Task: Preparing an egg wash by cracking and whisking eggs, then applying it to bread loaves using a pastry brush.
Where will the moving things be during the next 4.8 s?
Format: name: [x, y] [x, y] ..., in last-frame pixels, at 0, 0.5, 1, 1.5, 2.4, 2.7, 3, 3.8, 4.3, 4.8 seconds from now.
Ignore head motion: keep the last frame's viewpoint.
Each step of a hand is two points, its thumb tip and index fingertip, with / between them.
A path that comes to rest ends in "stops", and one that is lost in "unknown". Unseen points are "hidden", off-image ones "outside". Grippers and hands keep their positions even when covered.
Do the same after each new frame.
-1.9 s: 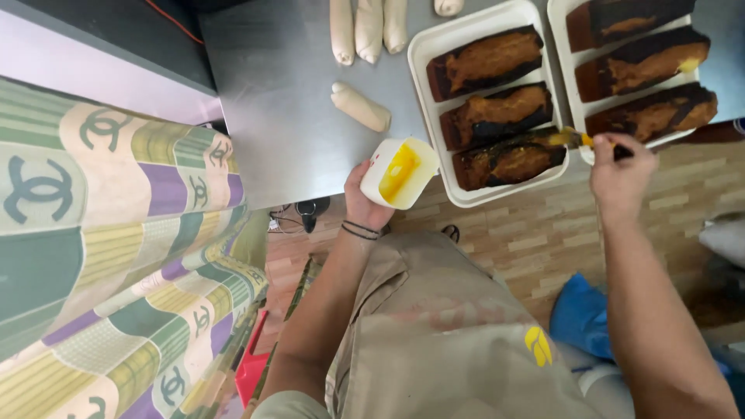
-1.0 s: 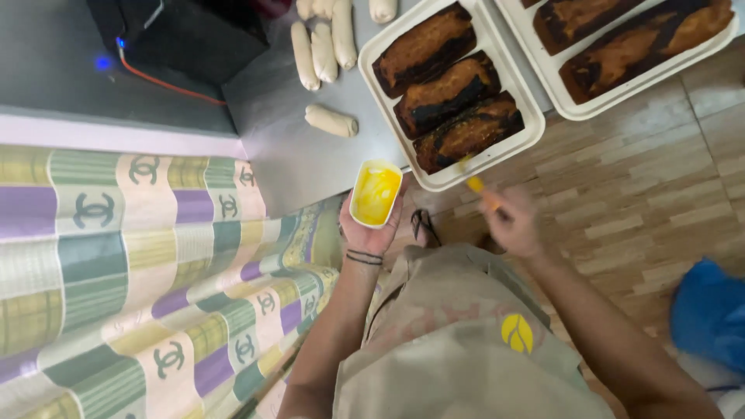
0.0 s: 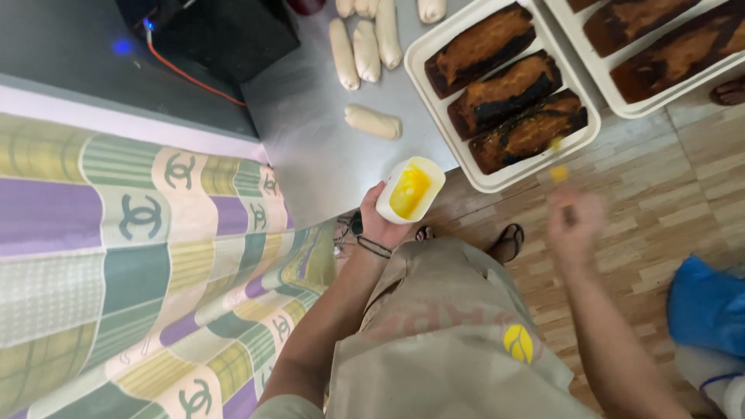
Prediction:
white plastic tub of egg wash: [410, 191] [413, 179] [458, 171] [494, 98] [407, 190] [387, 191] [384, 199] [416, 183] [478, 168] [583, 131]
yellow-handled pastry brush: [561, 180] [494, 191] [481, 174] [628, 72] [579, 150] [512, 120] [522, 102] [578, 162] [655, 117] [711, 115]
left hand: [384, 182]/[405, 174] [387, 171]/[403, 161] [432, 153]/[448, 150] [462, 101]/[474, 83] [379, 187]/[395, 175] [359, 186]/[376, 175] [354, 192]/[371, 183] [388, 173]/[410, 164] [446, 159]/[466, 149] [560, 116]/[566, 109]
right hand: [561, 197]/[557, 199] [494, 205]/[493, 191] [475, 175]/[472, 171] [659, 41]/[659, 48] [593, 152]/[595, 159] [510, 121]/[515, 120] [523, 96]/[529, 97] [583, 164]/[586, 163] [658, 123]/[660, 117] [704, 122]/[704, 116]

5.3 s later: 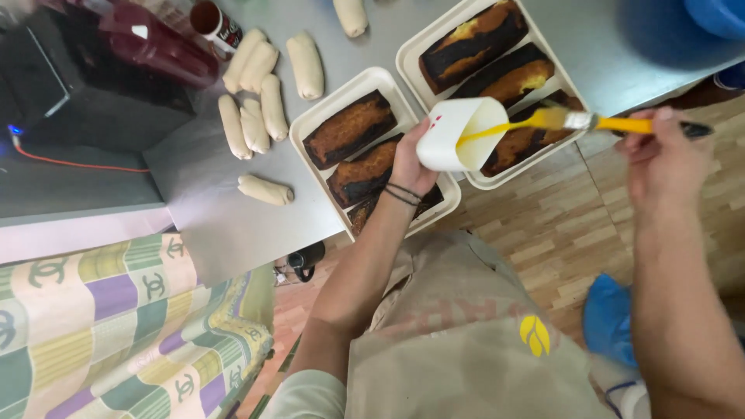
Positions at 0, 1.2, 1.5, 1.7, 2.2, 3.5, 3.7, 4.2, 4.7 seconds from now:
white plastic tub of egg wash: [461, 135] [358, 191] [370, 196] [379, 196] [416, 200] [413, 215] [409, 188] [406, 140] [435, 165]
yellow-handled pastry brush: [617, 123] [504, 107] [493, 155] [493, 180] [567, 161] [635, 114] [547, 147] [497, 139] [518, 162]
left hand: [429, 121]/[447, 114] [324, 180]/[345, 172] [335, 181]/[356, 175] [345, 180]/[365, 177] [387, 182]/[410, 176] [388, 204]/[409, 196] [380, 176]/[400, 166] [374, 124]/[396, 120] [403, 163]/[419, 150]
right hand: [661, 107]/[648, 118] [495, 107]/[496, 108] [490, 165]/[489, 158] [499, 206]/[489, 191] [562, 180]/[565, 168] [631, 122]/[635, 111] [549, 156]/[545, 147] [513, 121]/[517, 117] [524, 167]/[516, 160]

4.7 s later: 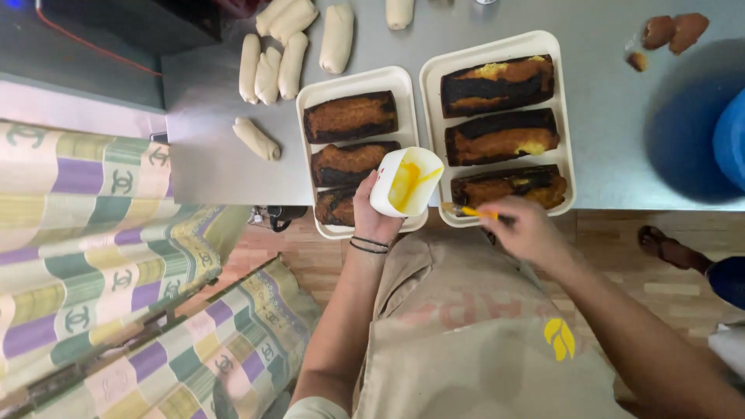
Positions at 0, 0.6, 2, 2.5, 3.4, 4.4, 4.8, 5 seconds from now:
white plastic tub of egg wash: [406, 183] [479, 181] [332, 143] [335, 144] [429, 181] [460, 140] [389, 139] [379, 151]
yellow-handled pastry brush: [475, 213] [517, 189] [558, 89] [571, 113] [570, 169] [517, 138] [525, 174] [571, 177]
left hand: [376, 169]/[398, 162] [455, 164]/[460, 160] [298, 135]/[316, 130] [301, 135]/[322, 126] [399, 173]/[421, 164] [429, 122]/[442, 120] [355, 128]/[374, 119] [347, 139]/[365, 133]
right hand: [477, 220]/[474, 210] [509, 188]/[503, 187] [554, 77]/[567, 82] [577, 106]/[587, 107] [566, 179]/[566, 168] [531, 119]/[521, 125] [537, 171]/[535, 170] [581, 191]/[581, 185]

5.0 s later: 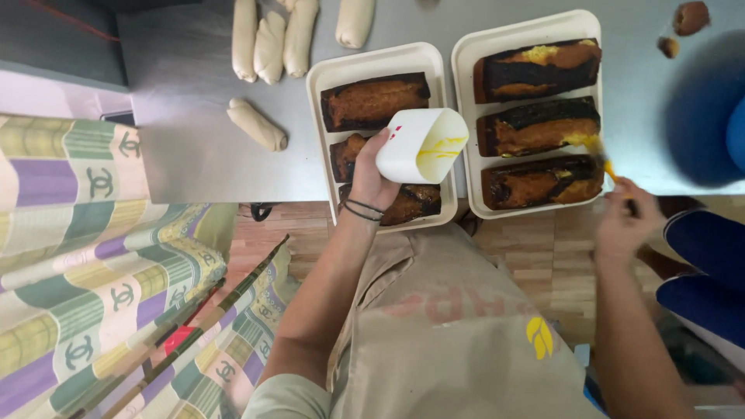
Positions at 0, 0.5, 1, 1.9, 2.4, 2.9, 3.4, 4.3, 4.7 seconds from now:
white plastic tub of egg wash: [421, 145] [389, 140] [375, 144] [407, 147] [500, 140] [461, 98] [409, 127] [364, 141] [365, 142]
yellow-handled pastry brush: [611, 172] [591, 167] [572, 110] [638, 70] [576, 130] [608, 80] [619, 97] [605, 67] [559, 68]
left hand: [388, 132]/[404, 125] [353, 126]/[368, 121] [338, 133]/[357, 126] [371, 141]/[385, 129] [482, 118]/[479, 113] [424, 88]/[438, 77] [371, 115]/[386, 108] [322, 133]/[339, 125] [323, 136]/[336, 131]
right hand: [622, 186]/[621, 180] [596, 180]/[596, 177] [564, 102]/[571, 102] [674, 50]/[675, 55] [569, 131]/[560, 127] [630, 83]/[619, 82] [635, 107]/[634, 98] [624, 59]/[621, 59] [572, 47]/[578, 50]

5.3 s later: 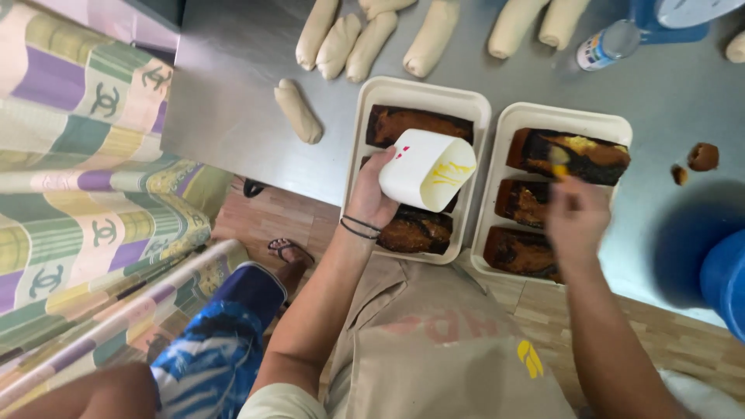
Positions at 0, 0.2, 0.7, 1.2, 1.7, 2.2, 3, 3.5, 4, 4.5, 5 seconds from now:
white plastic tub of egg wash: [427, 170] [437, 176] [471, 208] [504, 215] [514, 201] [548, 215] [475, 213] [406, 226] [338, 186] [265, 171] [367, 197]
yellow-handled pastry brush: [562, 177] [550, 151] [600, 113] [662, 128] [670, 201] [653, 246] [683, 200] [680, 199] [633, 205] [616, 208] [372, 220]
left hand: [392, 150]/[412, 147] [409, 150]/[421, 148] [442, 189]/[457, 179] [481, 195]/[490, 189] [500, 182]/[509, 180] [535, 191]/[539, 191] [458, 205]/[460, 189] [378, 227]/[385, 215] [303, 185]/[320, 171] [224, 158]/[246, 149] [337, 171]/[353, 172]
right hand: [559, 187]/[558, 184] [559, 152]/[557, 162] [618, 97]/[620, 102] [690, 111]/[681, 119] [675, 208]/[678, 204] [649, 251]/[651, 245] [690, 210]/[688, 202] [693, 205]/[687, 199] [636, 216]/[641, 207] [624, 216]/[621, 212] [372, 228]/[366, 222]

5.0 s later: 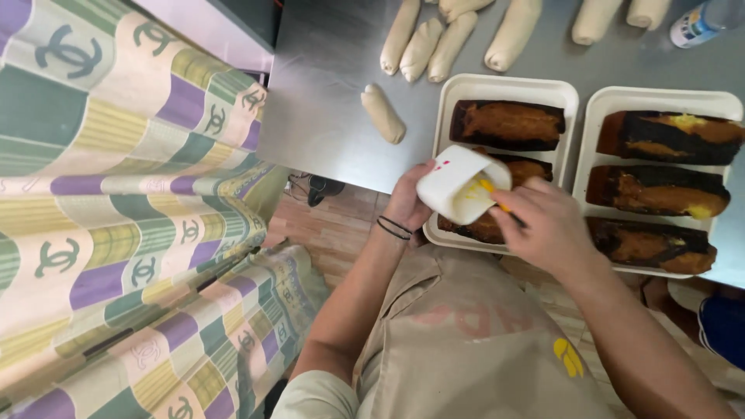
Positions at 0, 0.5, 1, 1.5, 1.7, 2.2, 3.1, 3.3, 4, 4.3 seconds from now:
white plastic tub of egg wash: [462, 185] [474, 178] [386, 173] [355, 221] [346, 190] [345, 148] [348, 155] [347, 157] [360, 146] [377, 169]
yellow-handled pastry brush: [495, 197] [499, 199] [518, 205] [511, 212] [552, 215] [488, 192] [490, 134] [463, 153] [523, 215] [582, 229]
left hand: [433, 161]/[446, 162] [456, 149]/[464, 155] [355, 159]/[370, 154] [328, 210]/[342, 203] [320, 178]/[336, 173] [325, 123]/[347, 137] [330, 131]/[343, 145] [328, 133]/[342, 144] [338, 123]/[358, 131] [356, 150]/[376, 158]
right hand: [495, 205]/[488, 199] [490, 204]/[488, 195] [531, 207]/[526, 205] [519, 225]/[519, 221] [555, 226]/[551, 225] [483, 205]/[484, 199] [474, 131]/[479, 136] [464, 145]/[471, 148] [510, 230]/[512, 227] [577, 233]/[582, 228]

